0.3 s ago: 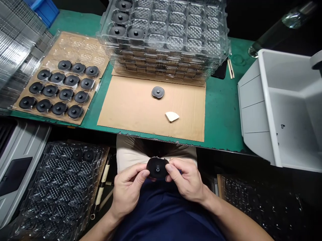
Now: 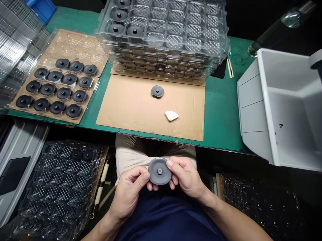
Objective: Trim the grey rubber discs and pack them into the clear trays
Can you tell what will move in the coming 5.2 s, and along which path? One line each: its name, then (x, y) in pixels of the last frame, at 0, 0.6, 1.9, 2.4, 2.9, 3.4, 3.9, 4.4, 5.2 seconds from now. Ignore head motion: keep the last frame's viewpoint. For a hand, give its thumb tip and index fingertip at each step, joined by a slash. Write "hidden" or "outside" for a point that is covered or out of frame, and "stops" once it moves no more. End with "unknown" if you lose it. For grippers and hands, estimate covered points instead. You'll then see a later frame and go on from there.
dark grey rubber disc: (160, 171) (159, 169) (216, 114) stops
dark grey rubber disc: (157, 91) (157, 91) (152, 99) (172, 116) (176, 132) (152, 155) (135, 171) (138, 163) (132, 169)
cream wedge-shaped pad: (172, 116) (172, 116) (172, 116) (172, 116) (172, 116) (172, 116) (168, 116) (153, 155) (153, 157)
right hand: (166, 160)/(173, 179) (165, 161)/(169, 177) (156, 97)/(153, 96) (176, 110)/(176, 108) (177, 126)/(177, 121) (158, 149)/(154, 142) (170, 119)/(166, 114) (158, 166)/(149, 165) (157, 169)/(156, 175)

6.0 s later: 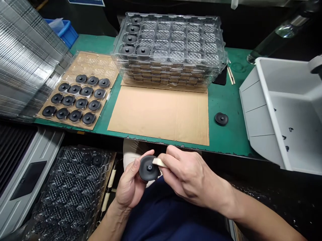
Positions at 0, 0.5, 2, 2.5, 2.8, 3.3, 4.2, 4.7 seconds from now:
dark grey rubber disc: (149, 168) (148, 165) (144, 160) (143, 166) (135, 154) (132, 154) (126, 155) (131, 158)
cream wedge-shaped pad: (159, 163) (158, 163) (146, 154) (138, 163) (148, 155) (146, 154) (139, 151) (138, 165)
left hand: (138, 156)/(150, 152) (138, 156)/(149, 151) (136, 152)/(144, 148) (136, 151)/(149, 147) (124, 151)/(133, 142) (124, 153)/(133, 142) (125, 164)/(119, 146) (121, 161)/(128, 144)
right hand: (164, 168)/(167, 173) (163, 168)/(164, 175) (151, 162)/(151, 162) (148, 163)/(145, 160) (152, 158)/(156, 162) (149, 155)/(152, 158) (143, 158)/(148, 163) (146, 166)/(152, 171)

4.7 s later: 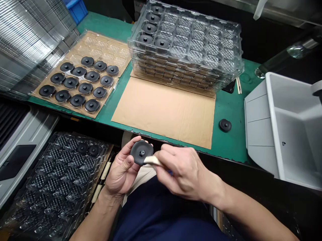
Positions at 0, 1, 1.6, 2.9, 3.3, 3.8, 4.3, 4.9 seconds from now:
dark grey rubber disc: (142, 153) (147, 149) (141, 150) (162, 158) (165, 162) (162, 163) (167, 163) (165, 161)
cream wedge-shaped pad: (152, 161) (155, 160) (155, 152) (180, 120) stops
left hand: (134, 155)/(139, 138) (144, 158)/(139, 137) (144, 164)/(132, 142) (166, 161)/(160, 139) (164, 155)/(164, 145) (165, 153)/(162, 147) (167, 177)/(163, 148) (166, 173)/(160, 147)
right hand: (158, 163)/(164, 168) (156, 156)/(164, 164) (159, 155)/(165, 163) (173, 155)/(170, 172) (174, 156)/(172, 175) (169, 154)/(167, 175) (175, 150)/(174, 170) (176, 155)/(175, 171)

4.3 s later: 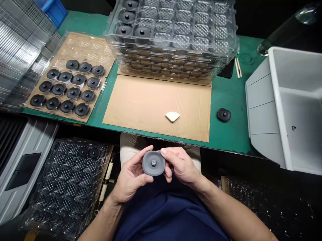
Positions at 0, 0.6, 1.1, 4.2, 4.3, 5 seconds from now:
dark grey rubber disc: (224, 114) (224, 114) (224, 114) (224, 114) (224, 114) (211, 116)
right hand: (160, 149)/(163, 170) (162, 154)/(164, 171) (164, 159)/(168, 174) unknown

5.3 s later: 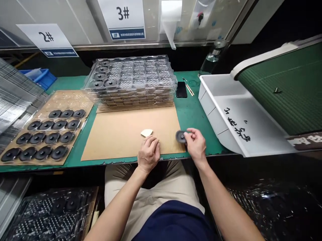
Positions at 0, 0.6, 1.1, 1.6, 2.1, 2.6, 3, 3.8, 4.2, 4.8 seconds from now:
dark grey rubber disc: (182, 137) (154, 197) (149, 206) (156, 207) (156, 208) (155, 208) (156, 205) (156, 197) (155, 197) (152, 197)
left hand: (159, 143)/(162, 140) (164, 217)/(158, 184) (159, 227)/(159, 195) (164, 229)/(163, 197) (164, 231)/(163, 197) (164, 230)/(163, 197) (163, 226)/(162, 192) (158, 200)/(163, 186) (157, 200)/(162, 185) (151, 200)/(158, 184)
right hand: (185, 132)/(187, 131) (162, 187)/(160, 189) (165, 190)/(161, 190) (169, 201)/(174, 224) (169, 202)/(176, 225) (168, 202)/(175, 225) (169, 202)/(176, 224) (165, 207)/(164, 220) (166, 203)/(164, 214) (165, 200)/(161, 215)

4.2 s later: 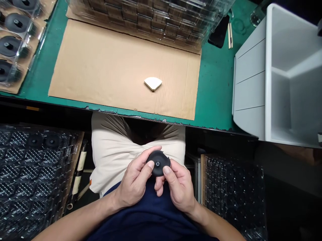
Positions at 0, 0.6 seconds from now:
left hand: (153, 162)/(160, 148) (146, 161)/(155, 146)

